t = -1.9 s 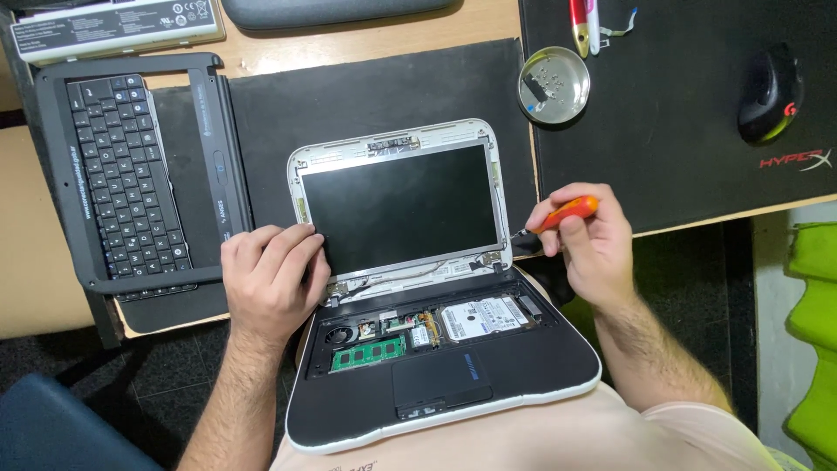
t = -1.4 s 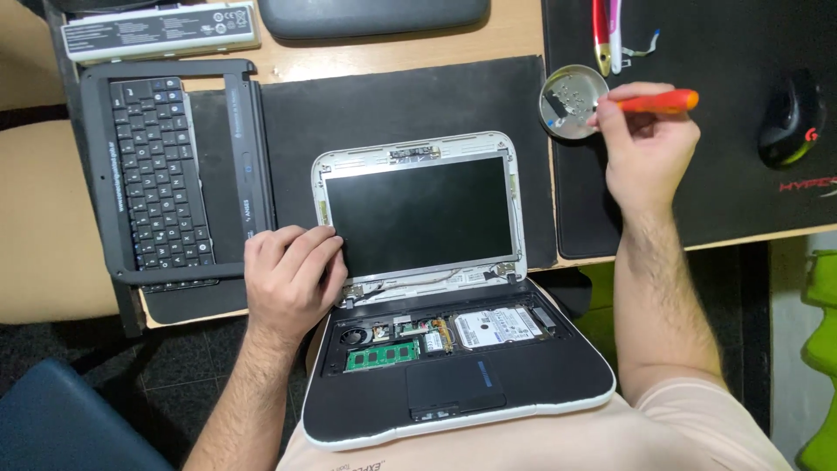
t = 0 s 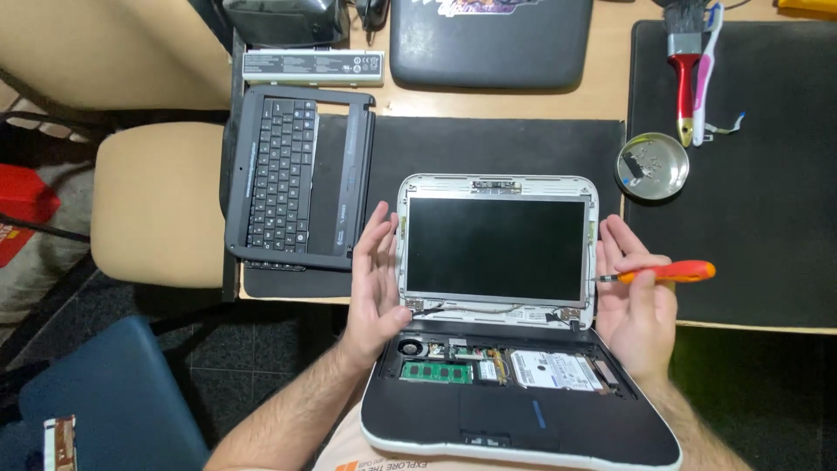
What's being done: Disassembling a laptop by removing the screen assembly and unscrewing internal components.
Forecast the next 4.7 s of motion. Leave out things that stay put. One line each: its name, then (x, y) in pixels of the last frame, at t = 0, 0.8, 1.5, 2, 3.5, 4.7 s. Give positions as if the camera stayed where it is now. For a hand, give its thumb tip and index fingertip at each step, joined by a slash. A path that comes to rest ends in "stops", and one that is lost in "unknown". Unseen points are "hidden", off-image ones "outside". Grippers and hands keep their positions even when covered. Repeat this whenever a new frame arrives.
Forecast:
orange-handled screwdriver: (664, 272) (689, 245) (646, 214) (694, 224) (622, 110) (709, 227)
opened black and white laptop: (500, 327) (513, 273) (509, 257) (514, 247) (506, 243) (504, 219)
LCD screen panel: (496, 249) (516, 186) (507, 162) (515, 153) (513, 153) (517, 208)
left hand: (418, 314)/(388, 221) (423, 259)/(406, 192) (435, 242)/(391, 163) (357, 233)/(392, 165) (442, 120)/(432, 92) (406, 214)/(405, 196)
right hand: (653, 268)/(619, 267) (670, 239)/(647, 229) (616, 213)/(599, 223) (672, 213)/(650, 223) (593, 127)/(616, 114) (625, 227)/(679, 239)

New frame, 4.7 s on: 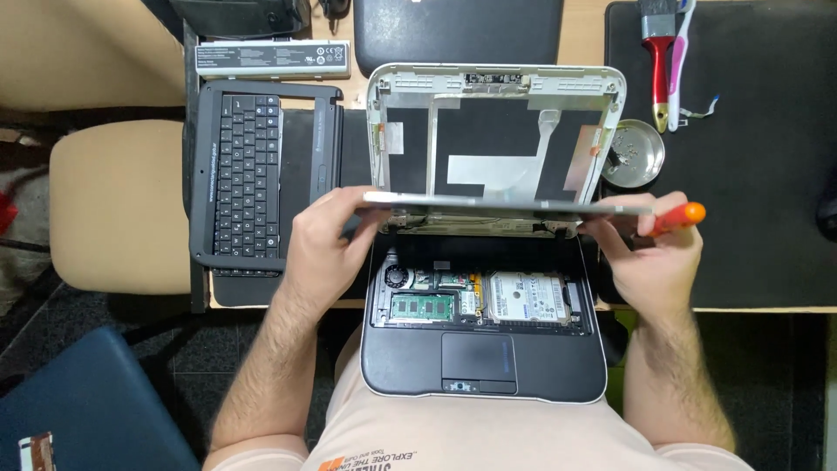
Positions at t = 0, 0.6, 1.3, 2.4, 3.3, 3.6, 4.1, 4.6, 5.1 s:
orange-handled screwdriver: (671, 220) (650, 255) (658, 231) (578, 223) (577, 226) (574, 231) (561, 225) stops
LCD screen panel: (490, 207) (478, 266) (485, 268) stops
left hand: (382, 212)/(381, 195) (378, 246)/(383, 255) (479, 261)/(458, 244) (487, 215)/(492, 209) stops
right hand: (595, 219)/(643, 231) (583, 266)/(629, 265) (631, 236)/(604, 242) (537, 227)/(564, 213) (537, 229)/(564, 212) (536, 230)/(564, 216) (529, 232)/(554, 217) stops

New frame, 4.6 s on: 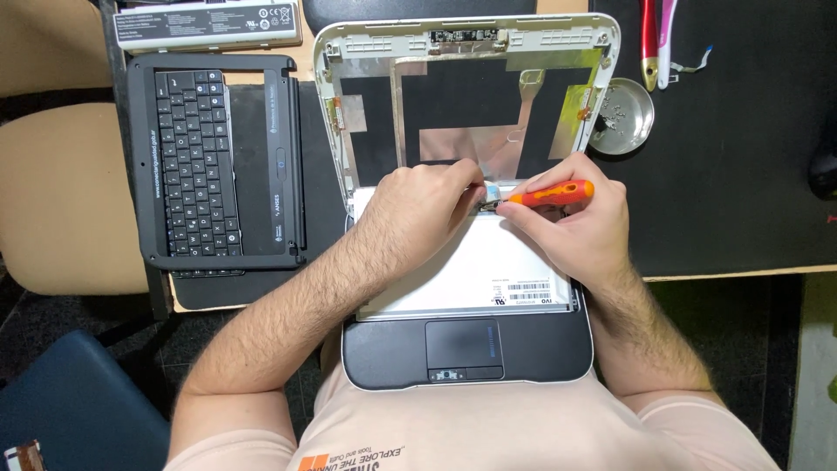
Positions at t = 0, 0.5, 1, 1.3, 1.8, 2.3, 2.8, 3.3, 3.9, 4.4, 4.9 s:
orange-handled screwdriver: (545, 196) (543, 196) (544, 196) (543, 197) (556, 195) (552, 201) (550, 207) (627, 216) (583, 207) (592, 218) (592, 218)
opened black and white laptop: (466, 194) (466, 194) (466, 194) (466, 194) (466, 194) (466, 194) (466, 194) (466, 194) (463, 187) (452, 185) (456, 175)
LCD screen panel: (471, 256) (471, 256) (471, 256) (471, 256) (471, 256) (471, 256) (471, 256) (471, 256) (460, 241) (450, 235) (453, 221)
left hand: (467, 192)/(474, 184) (466, 192)/(474, 182) (466, 193)/(474, 183) (466, 192)/(474, 184) (468, 191)/(477, 181) (470, 188)/(479, 180) (476, 185)/(484, 176) (457, 183)/(462, 172) (361, 250)/(346, 213) (354, 255)/(327, 200) (374, 237)/(335, 180)
right hand: (514, 203)/(538, 184) (512, 204)/(537, 185) (513, 204)/(539, 185) (511, 204)/(537, 187) (513, 203)/(543, 185) (513, 207)/(538, 195) (510, 211)/(535, 198) (579, 190)/(615, 185) (575, 218)/(579, 178) (552, 252)/(561, 185) (511, 240)/(551, 172)

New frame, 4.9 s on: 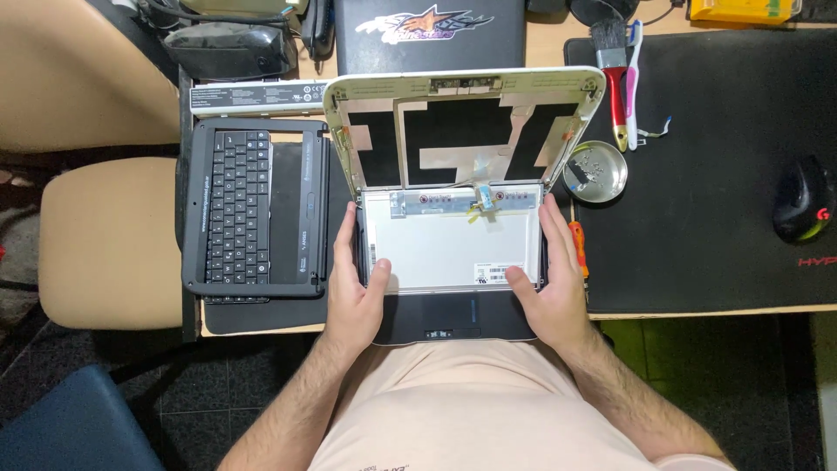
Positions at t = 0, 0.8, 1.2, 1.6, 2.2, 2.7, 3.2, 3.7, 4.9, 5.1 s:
LCD screen panel: (452, 239) (450, 239) (451, 235) (453, 237) (459, 251) (483, 290) (526, 247) (585, 264) (689, 266) (686, 267)
left hand: (383, 262)/(351, 211) (418, 257)/(352, 179) (418, 246)/(350, 167) (384, 244)/(353, 207) (369, 252)/(353, 212) (370, 271)/(381, 251) (419, 283)/(427, 279) (486, 310)/(481, 303) (487, 316)/(498, 301) (488, 316)/(498, 300)
right hand: (509, 265)/(543, 206) (487, 249)/(538, 174) (486, 241)/(532, 166) (510, 252)/(559, 197) (542, 243)/(550, 202) (566, 275)/(577, 265) (624, 259)/(624, 238) (616, 317)/(624, 284) (708, 309)/(737, 309) (700, 311)/(740, 318)

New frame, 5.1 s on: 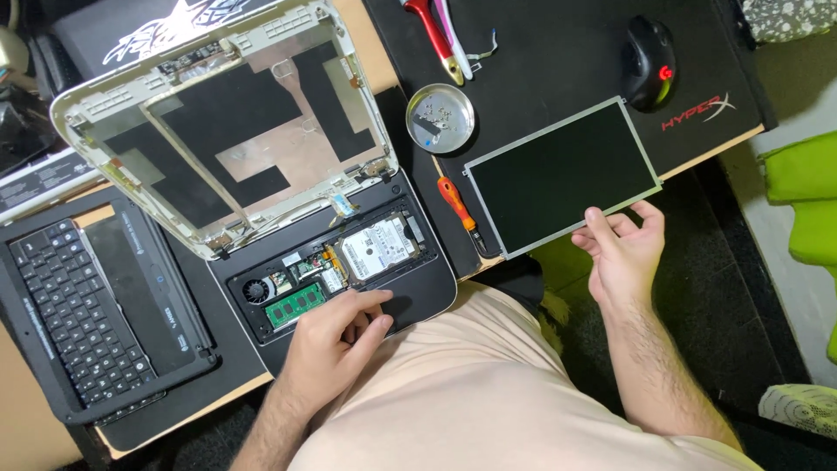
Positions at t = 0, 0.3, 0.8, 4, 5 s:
LCD screen panel: (562, 177) (560, 176) (560, 176) (635, 11) hidden
left hand: (384, 319)/(390, 297) (380, 322)/(385, 300) (243, 300)/(250, 302) (304, 263)/(302, 265) (299, 264)/(297, 267)
right hand: (591, 211)/(628, 201) (597, 212)/(629, 224) (460, 221)/(475, 209) outside unknown

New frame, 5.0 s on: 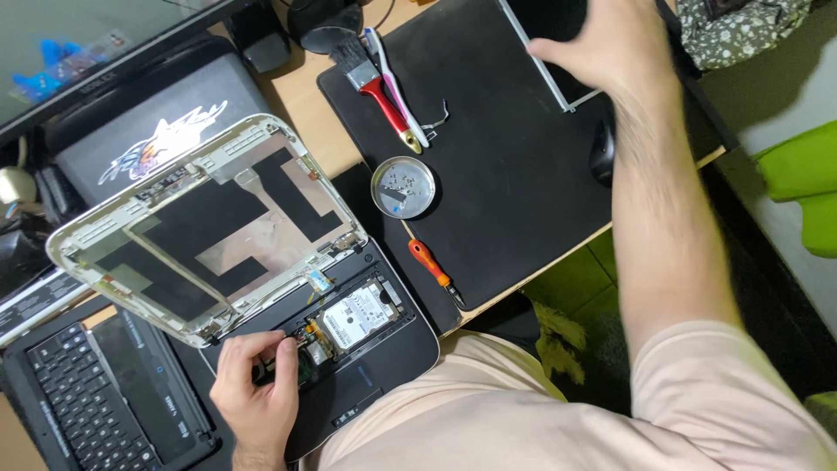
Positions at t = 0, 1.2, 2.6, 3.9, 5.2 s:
orange-handled screwdriver: (428, 263) (428, 263) (425, 237) (386, 256) (364, 280)
left hand: (284, 337)/(283, 340) (257, 352)/(260, 361) (206, 434)/(196, 375) (211, 401)/(206, 369) (223, 385)/(209, 368)

